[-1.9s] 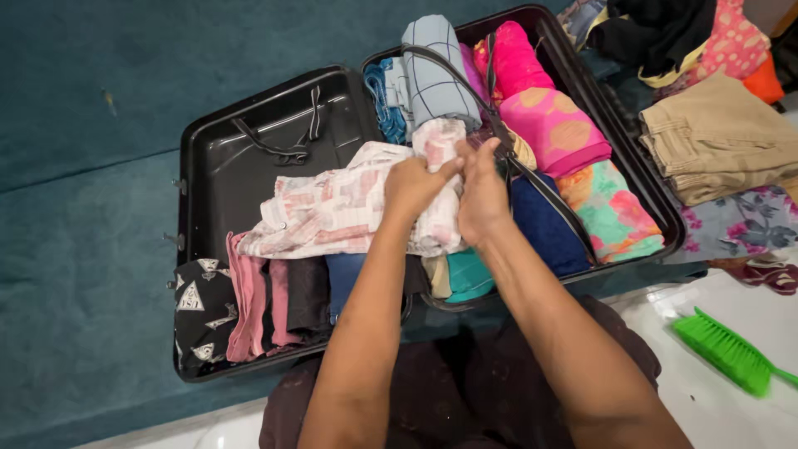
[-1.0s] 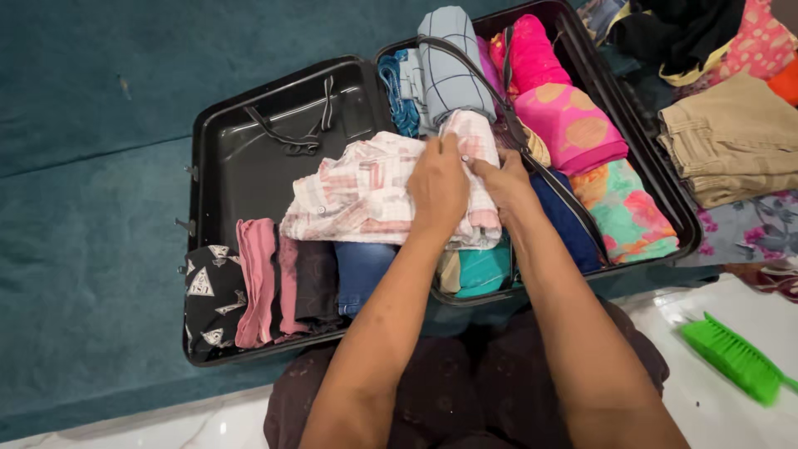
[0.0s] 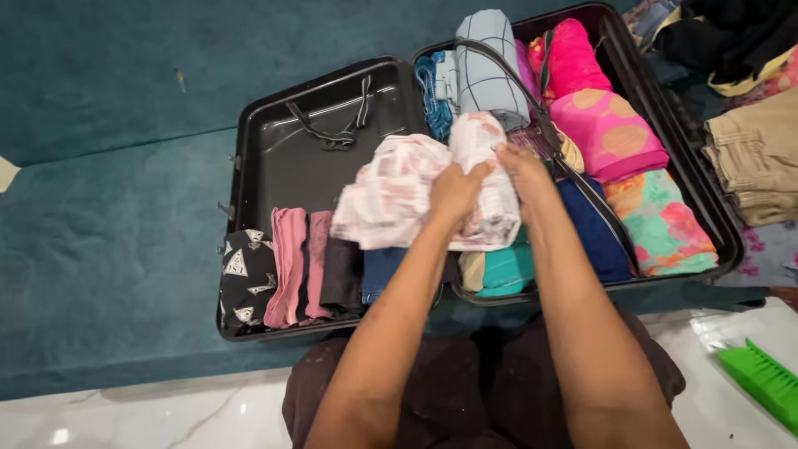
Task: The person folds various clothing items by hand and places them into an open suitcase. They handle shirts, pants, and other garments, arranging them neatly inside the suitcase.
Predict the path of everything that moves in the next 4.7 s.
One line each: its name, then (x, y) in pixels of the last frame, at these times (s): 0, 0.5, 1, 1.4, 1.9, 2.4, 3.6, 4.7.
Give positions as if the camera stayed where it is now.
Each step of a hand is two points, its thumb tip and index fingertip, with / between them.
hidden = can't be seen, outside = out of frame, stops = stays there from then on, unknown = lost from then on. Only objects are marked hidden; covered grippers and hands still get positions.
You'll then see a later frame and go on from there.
white and pink patterned shirt: (426, 187) (452, 186) (446, 187) (445, 188) (437, 178) (496, 188) (519, 182) (470, 181)
left hand: (488, 166)/(466, 183) (503, 157)/(480, 153) (501, 177)/(499, 164) (535, 168)/(474, 155) (472, 175)/(440, 166) (475, 175)/(490, 167) (502, 241)/(496, 220) (447, 160)/(455, 185)
right hand: (498, 149)/(489, 148) (502, 158)/(517, 127) (499, 162)/(506, 128) (520, 146)/(497, 128) (485, 160)/(469, 163) (503, 149)/(504, 129) (542, 164)/(562, 115) (456, 187)/(460, 137)

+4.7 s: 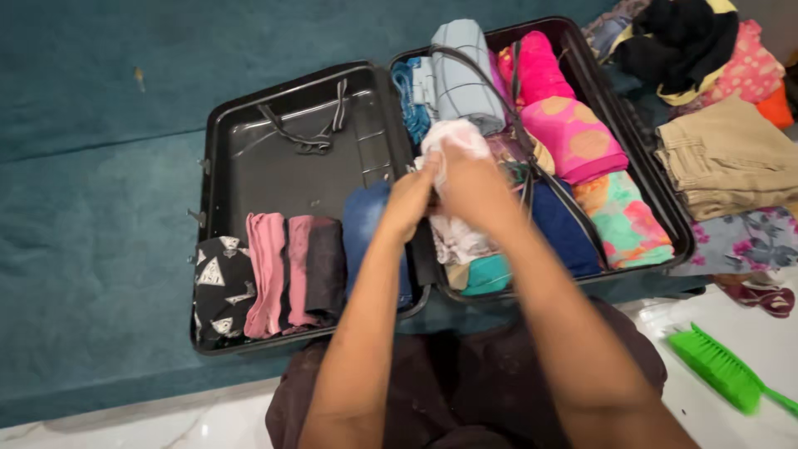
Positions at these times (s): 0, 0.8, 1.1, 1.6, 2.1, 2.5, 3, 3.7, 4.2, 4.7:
white and pink patterned shirt: (456, 181) (445, 181) (455, 164) (409, 163) (294, 139) (216, 172) (224, 179) (222, 173) (236, 178) (235, 178)
left hand: (433, 159)/(441, 185) (452, 186)/(451, 157) (476, 192)/(462, 130) (482, 203)/(437, 115) (372, 151)/(311, 89) (244, 188)/(220, 141) (254, 204)/(223, 164) (284, 178)/(239, 138) (254, 195)/(217, 160) (229, 198)/(206, 173)
right hand: (443, 187)/(446, 137) (485, 159)/(467, 154) (517, 179)/(495, 125) (478, 153)/(459, 136) (415, 192)/(402, 155) (382, 244)/(371, 197) (381, 245)/(370, 198) (382, 242)/(372, 198) stops

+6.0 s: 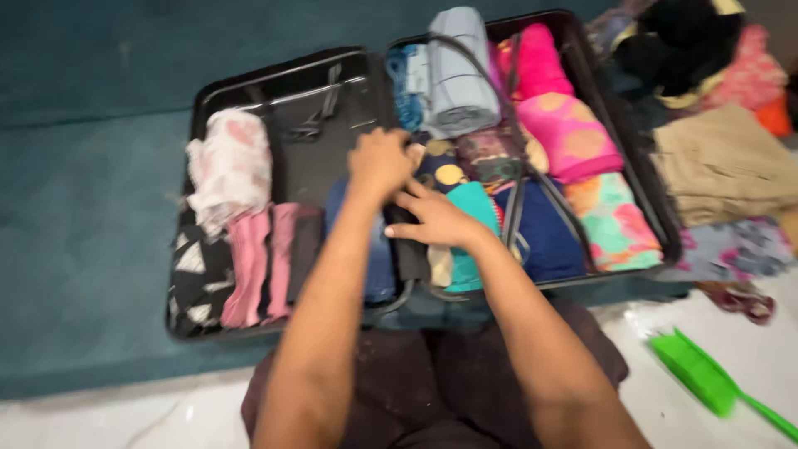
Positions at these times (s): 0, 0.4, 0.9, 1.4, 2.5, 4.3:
khaki pants: (726, 162) (726, 162) (726, 162) (750, 165) (408, 207) (460, 87)
left hand: (421, 149)/(407, 137) (446, 190)/(437, 163) (451, 189)/(449, 165) (451, 190)/(451, 166) (461, 193)/(451, 146) unknown
right hand: (389, 236)/(384, 199) (551, 167)/(554, 151) (654, 182)/(678, 162) (732, 163)/(746, 170) (426, 200)/(400, 171) (659, 135)/(644, 124)

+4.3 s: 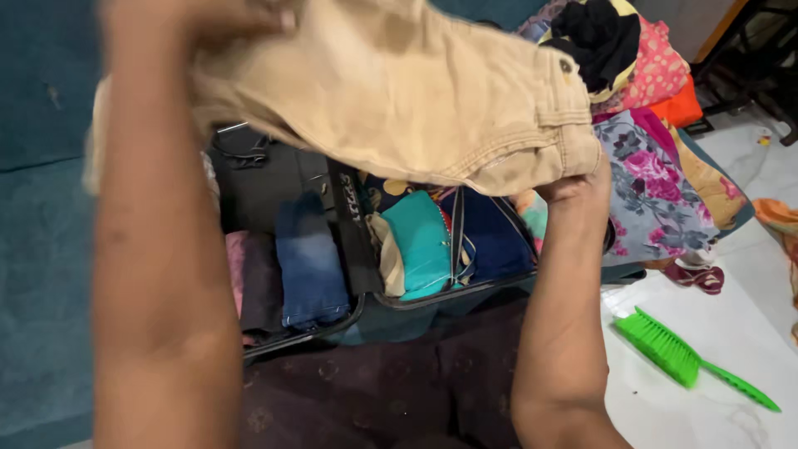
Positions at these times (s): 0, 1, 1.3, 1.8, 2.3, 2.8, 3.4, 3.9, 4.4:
khaki pants: (387, 94) (338, 179) (336, 178) (342, 175) (331, 172) (322, 178) (326, 179) (311, 178) (356, 179)
right hand: (567, 125)/(554, 116) (531, 167)/(531, 151) (540, 178)/(535, 168) (505, 160)/(547, 143) (481, 162)/(497, 138) (503, 186)/(488, 184) (483, 163)/(520, 160) (466, 183)/(472, 152) (472, 165)/(508, 143)

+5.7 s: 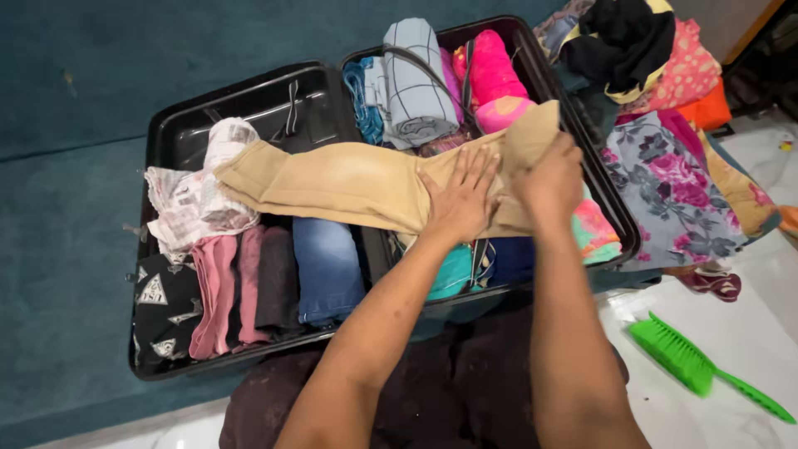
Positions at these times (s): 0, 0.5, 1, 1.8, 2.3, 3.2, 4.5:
khaki pants: (399, 185) (389, 185) (394, 189) (393, 185) (418, 182) (427, 188) (444, 178)
left hand: (494, 199)/(494, 154) (484, 177)/(484, 162) (533, 183)/(482, 130) (499, 182)/(467, 152) (511, 183)/(495, 148) (499, 167)/(490, 162) (451, 164)/(445, 191)
right hand: (524, 162)/(561, 137) (489, 173)/(523, 126) (530, 141)/(517, 132) (494, 151)/(505, 126) (518, 148)/(522, 149) (494, 172)/(525, 135) (477, 158)/(488, 166)

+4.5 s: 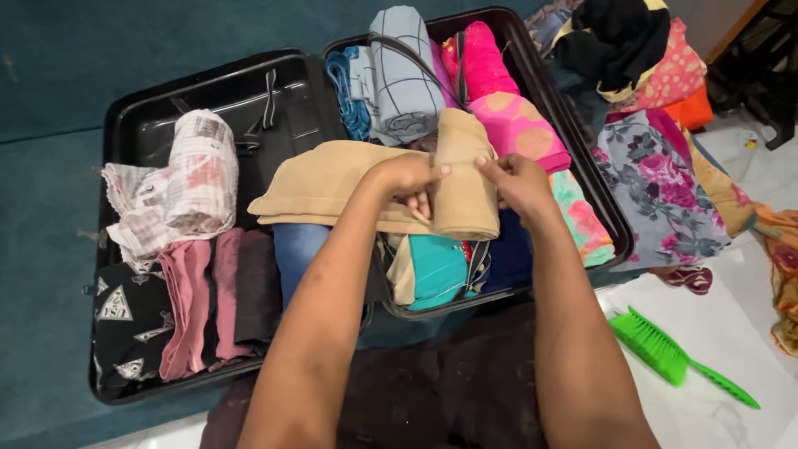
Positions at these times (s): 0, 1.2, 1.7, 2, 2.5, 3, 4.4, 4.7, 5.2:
left hand: (451, 166)/(443, 194) (451, 161)/(448, 189) (440, 177)/(430, 185) (431, 149)/(434, 171) (427, 169)/(435, 171) (434, 171)/(423, 168) (422, 153)/(423, 150) (480, 158)/(439, 141) (444, 167)/(414, 144)
right hand: (480, 162)/(490, 169) (472, 155)/(458, 149) (461, 160)/(464, 137) (444, 158)/(468, 128) (457, 159)/(468, 117) (450, 167)/(483, 125) (457, 174)/(482, 137) (488, 155)/(486, 155) (476, 151)/(461, 138)

